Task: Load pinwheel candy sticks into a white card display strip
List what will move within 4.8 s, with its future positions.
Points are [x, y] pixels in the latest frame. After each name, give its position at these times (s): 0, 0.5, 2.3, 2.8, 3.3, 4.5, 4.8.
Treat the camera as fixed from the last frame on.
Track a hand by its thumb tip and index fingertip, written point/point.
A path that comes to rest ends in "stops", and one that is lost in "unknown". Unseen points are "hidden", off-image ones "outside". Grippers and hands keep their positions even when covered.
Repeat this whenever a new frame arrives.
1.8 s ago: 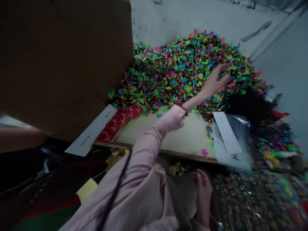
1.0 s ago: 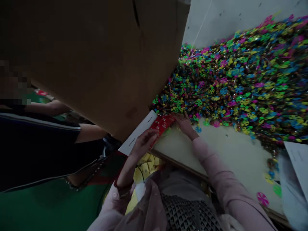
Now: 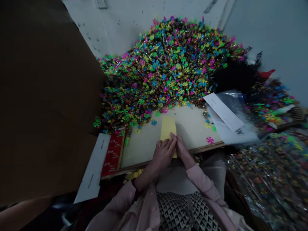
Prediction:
red label sheet with yellow backing: [168, 132] [168, 129] [157, 135] [155, 148] [157, 161] [149, 158] [147, 160]
left hand: [174, 150]/[177, 140] [165, 136]/[162, 130] [159, 143]/[159, 139] unknown
right hand: [171, 133]/[168, 135] [170, 135]/[167, 133] [173, 137]/[168, 135] [165, 143]/[163, 143] [165, 145]/[164, 142] [161, 152]/[162, 154] [159, 154]/[161, 157]

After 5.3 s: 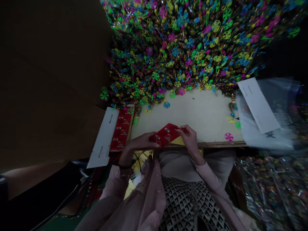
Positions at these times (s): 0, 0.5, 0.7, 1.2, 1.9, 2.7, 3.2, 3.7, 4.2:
red label sheet with yellow backing: [166, 135] [154, 121] [155, 115] [129, 126] [124, 124] hidden hidden [125, 126] [125, 126]
white slotted display card: [259, 105] [259, 105] [259, 105] [259, 105] [259, 105] [206, 107] [184, 113] [183, 114] [173, 120]
right hand: [177, 130]/[177, 130] [171, 121]/[171, 113] [171, 112]/[169, 111] [179, 121]/[177, 120] [182, 109]/[180, 104] [203, 120]/[200, 115] outside outside [183, 122]/[179, 115]

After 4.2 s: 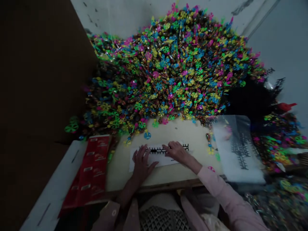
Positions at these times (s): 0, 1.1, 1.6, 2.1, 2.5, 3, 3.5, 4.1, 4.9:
black plastic clip strip: [166, 150] [155, 156] [156, 156] [153, 155] stops
pinwheel candy stick: hidden [174, 139] [174, 139] [176, 148] [177, 157] [176, 157] stops
pinwheel candy stick: hidden hidden hidden [174, 142] [174, 142] [174, 142] [174, 137] [171, 156] hidden
left hand: [156, 161]/[153, 149] [154, 159]/[153, 156] [154, 158]/[156, 155] [158, 155]/[162, 150] [157, 157]/[161, 155] [160, 156]/[160, 155] stops
right hand: [166, 157]/[163, 149] [172, 129]/[172, 123] [177, 139]/[176, 135] unknown

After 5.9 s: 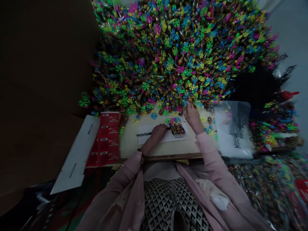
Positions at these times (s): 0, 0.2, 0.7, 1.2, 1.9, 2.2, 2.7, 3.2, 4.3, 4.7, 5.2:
pinwheel candy stick: [186, 107] [168, 125] [170, 131] stops
pinwheel candy stick: hidden hidden [192, 125] [167, 124] [166, 132] stops
pinwheel candy stick: hidden hidden hidden [192, 114] [192, 114] [183, 120] [159, 130] [160, 133] stops
pinwheel candy stick: hidden hidden hidden hidden hidden hidden hidden [185, 110] [153, 133] [154, 136] [154, 136]
pinwheel candy stick: hidden hidden hidden hidden hidden hidden hidden hidden hidden [184, 114] [155, 132]
left hand: [167, 130]/[166, 129] [165, 129]/[166, 129] [162, 131]/[162, 131] [163, 131]/[164, 131] [162, 133]/[163, 135] [161, 132]/[161, 133] [158, 131]/[158, 134] [157, 131]/[157, 133] [150, 132]/[151, 134] [149, 134]/[150, 134] [156, 133]/[156, 134]
right hand: [185, 112]/[184, 104] [170, 128]/[167, 123] [186, 127]/[186, 123] [171, 129]/[167, 125] [192, 117]/[192, 112] [180, 121]/[183, 112] [163, 136]/[159, 131] [184, 113]/[183, 110] [159, 139]/[154, 132] [183, 111]/[185, 113] [158, 136]/[154, 129]

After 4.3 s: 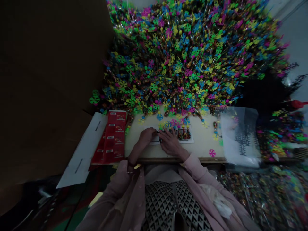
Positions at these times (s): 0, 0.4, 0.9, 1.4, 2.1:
black plastic clip strip: [165, 132] [165, 132] [170, 131] [168, 132] [173, 131]
pinwheel candy stick: hidden [190, 117] [160, 133] [161, 136] hidden
pinwheel candy stick: hidden hidden hidden [174, 112] [158, 132]
right hand: [164, 140]/[160, 133] [190, 113]/[192, 116] [163, 137]/[160, 130] [171, 120]/[167, 116] [159, 136]/[157, 129]

